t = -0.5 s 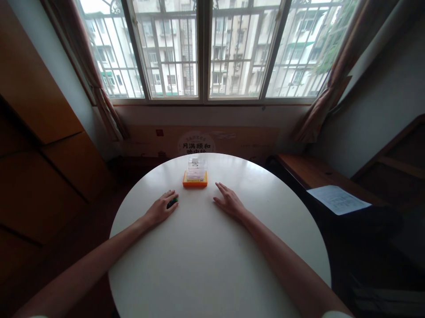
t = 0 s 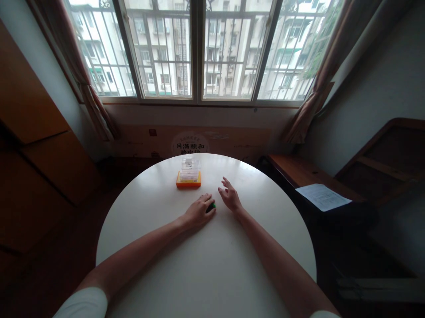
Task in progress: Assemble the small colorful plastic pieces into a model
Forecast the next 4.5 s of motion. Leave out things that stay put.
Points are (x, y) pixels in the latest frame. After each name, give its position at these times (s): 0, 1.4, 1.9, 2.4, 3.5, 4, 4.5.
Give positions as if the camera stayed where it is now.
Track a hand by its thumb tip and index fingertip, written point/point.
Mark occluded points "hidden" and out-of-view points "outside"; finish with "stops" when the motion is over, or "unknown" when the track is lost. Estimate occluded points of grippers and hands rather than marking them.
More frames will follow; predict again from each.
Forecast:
small clear box with square label: (189, 163) (190, 161) (200, 168) (207, 171) (213, 171) (216, 175) (216, 171)
left hand: (215, 210)/(218, 201) (198, 165)/(195, 157) (206, 173)/(202, 160) (207, 175)/(203, 161) (209, 182)/(208, 169) (211, 185)/(210, 172) (208, 180)/(205, 168)
right hand: (219, 188)/(223, 176) (218, 174)/(215, 166) (209, 174)/(204, 167) (214, 171)/(210, 165) (219, 167)/(215, 172) (219, 173)/(225, 165) (221, 177)/(221, 171)

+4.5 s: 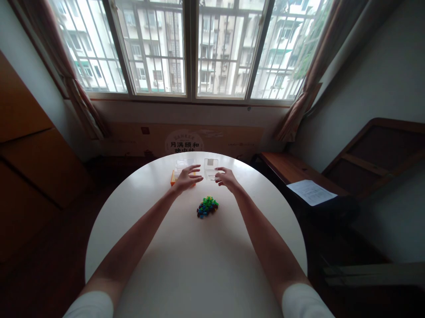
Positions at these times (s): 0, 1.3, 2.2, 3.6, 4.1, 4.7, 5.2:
small clear box with square label: (211, 169) (234, 175) stops
clear hinged plastic box: hidden (185, 167) (193, 168) (215, 181) (208, 171) (211, 173) (209, 178)
left hand: (203, 178)/(200, 166) (184, 172)/(183, 166) (200, 171)/(194, 159) (205, 189)/(205, 189) (201, 185)/(199, 184) (205, 184)/(205, 178) (205, 189)/(207, 185)
right hand: (216, 175)/(216, 170) (228, 180)/(232, 183) (204, 171)/(198, 168) (216, 166)/(215, 169) (220, 161)/(221, 160) (219, 175)/(219, 177) (221, 174)/(224, 176)

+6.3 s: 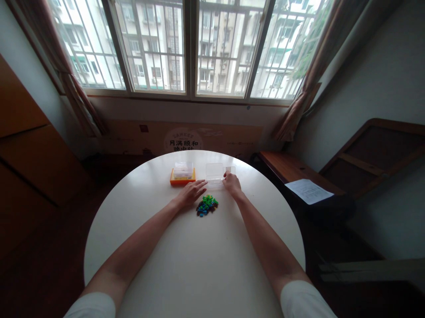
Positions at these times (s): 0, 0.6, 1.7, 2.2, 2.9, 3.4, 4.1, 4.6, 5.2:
small clear box with square label: (229, 171) (244, 172) (245, 176) stops
clear hinged plastic box: (214, 176) (230, 174) stops
clear hinged plastic box: (183, 169) (183, 169) (191, 169) (194, 172) (209, 171) (214, 175) (206, 166) (206, 170) (208, 175)
left hand: (205, 190)/(208, 182) (186, 167)/(186, 158) (197, 171)/(193, 161) (199, 174)/(195, 163) (202, 182)/(204, 167) (204, 187)/(203, 185) (200, 180)/(197, 179) (193, 176)/(189, 163) (183, 179)/(181, 172)
right hand: (226, 180)/(224, 177) (241, 178)/(241, 175) (202, 173)/(197, 167) (204, 175)/(199, 171) (219, 161)/(215, 161) (221, 159)/(219, 162) (216, 164)/(216, 158) (211, 177)/(210, 181) (216, 184)/(215, 187)

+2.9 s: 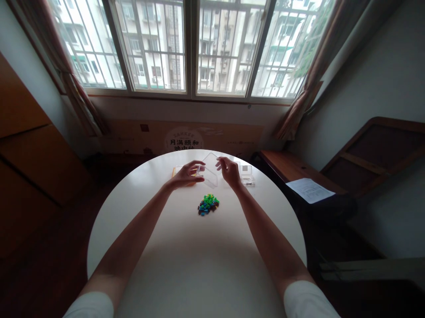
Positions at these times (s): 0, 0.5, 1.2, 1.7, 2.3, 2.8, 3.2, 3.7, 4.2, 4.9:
clear hinged plastic box: (211, 170) (215, 174) (207, 165) (208, 169) (210, 174) (211, 179) stops
clear hinged plastic box: hidden hidden hidden hidden (185, 172) (184, 170) (198, 167) (197, 169) (199, 168) (212, 171)
left hand: (204, 181)/(206, 166) (206, 185)/(204, 184) (202, 179)/(199, 178) (194, 175)/(190, 162) (184, 178)/(182, 171) (186, 175)/(183, 164) (200, 173)/(197, 158) unknown
right hand: (221, 160)/(216, 160) (222, 158)/(220, 161) (217, 163)/(217, 157) (212, 176)/(211, 180) (217, 183)/(217, 186) (212, 181)/(212, 178) (204, 173)/(200, 163) (205, 173)/(200, 172) (208, 172)/(205, 172) (220, 160)/(218, 164)

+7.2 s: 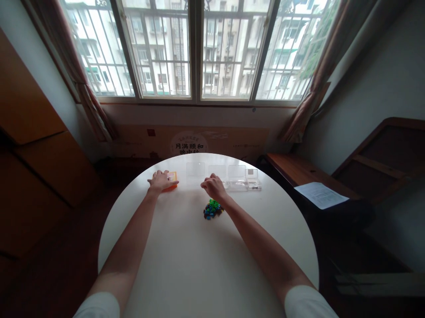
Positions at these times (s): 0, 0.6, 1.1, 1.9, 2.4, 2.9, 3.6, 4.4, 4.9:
orange plastic case: (167, 182) (166, 184) (180, 173) (200, 169) (203, 172) (174, 168) (170, 181) (172, 179) (180, 177)
left hand: (178, 182)/(169, 174) (171, 189)/(167, 178) (182, 180)/(182, 168) (190, 169)/(188, 155) (185, 183)/(192, 167) (162, 177)/(164, 167) (164, 180)/(161, 177) (183, 191)/(186, 190) (188, 188)/(190, 187)
right hand: (204, 186)/(203, 189) (205, 187)/(204, 190) (195, 184)/(196, 164) (205, 171)/(204, 165) (221, 158)/(217, 163) (216, 164)/(211, 167) (215, 169)/(213, 169) (204, 188)/(199, 187) (205, 184)/(198, 185)

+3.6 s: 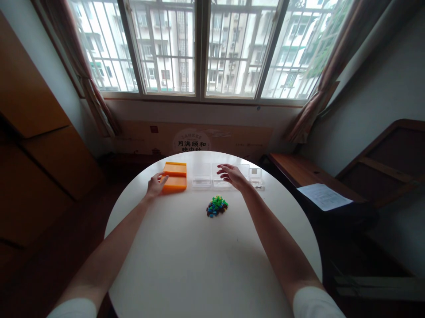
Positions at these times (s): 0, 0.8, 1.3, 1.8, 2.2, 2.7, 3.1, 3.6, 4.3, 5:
orange plastic case: (174, 178) (176, 176) (184, 174) (182, 174) (182, 174) (182, 174) (177, 173) stops
left hand: (168, 177)/(165, 174) (187, 188)/(190, 187) (192, 185)/(194, 185) (194, 188)/(196, 183) (193, 188)/(196, 183) (193, 188)/(196, 183) (189, 187)/(192, 181) stops
right hand: (221, 167)/(218, 167) (208, 186)/(203, 185) (209, 182)/(202, 182) (220, 180)/(218, 176) (220, 185)/(216, 185) (217, 185)/(213, 185) (212, 183)/(207, 183) (213, 183)/(209, 182) (218, 183)/(212, 182) (237, 183)/(236, 184)

